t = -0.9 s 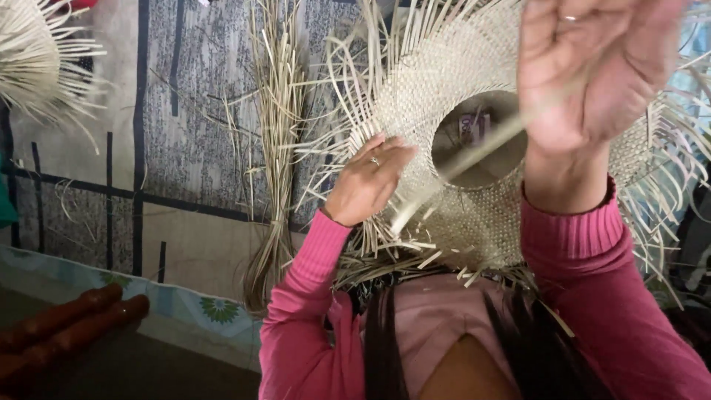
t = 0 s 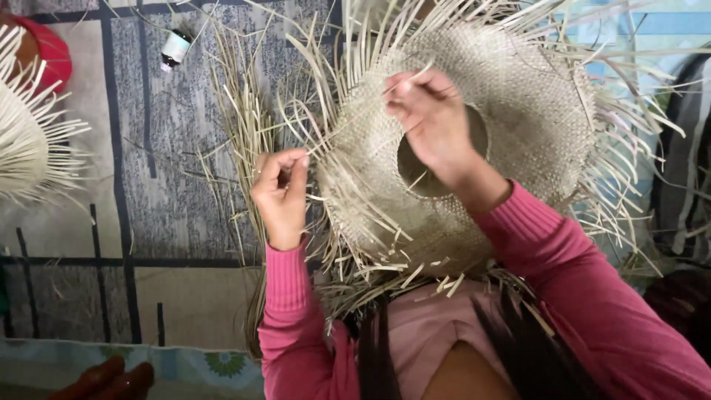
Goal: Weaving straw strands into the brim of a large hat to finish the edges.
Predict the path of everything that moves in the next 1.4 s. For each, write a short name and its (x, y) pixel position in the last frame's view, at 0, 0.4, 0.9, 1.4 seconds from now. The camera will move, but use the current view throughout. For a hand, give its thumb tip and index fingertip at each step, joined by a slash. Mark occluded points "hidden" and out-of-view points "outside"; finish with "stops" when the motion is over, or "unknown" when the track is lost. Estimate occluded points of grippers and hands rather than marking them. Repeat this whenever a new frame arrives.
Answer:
long pale straw strand: (367, 113) (402, 146) hidden hidden
left hand: (304, 159)/(303, 153) (297, 171)/(294, 175) (316, 149)/(319, 146) (303, 162)/(304, 161)
right hand: (404, 88)/(405, 85) (543, 116)/(543, 123) (496, 67)/(480, 79) (326, 158)/(326, 158)

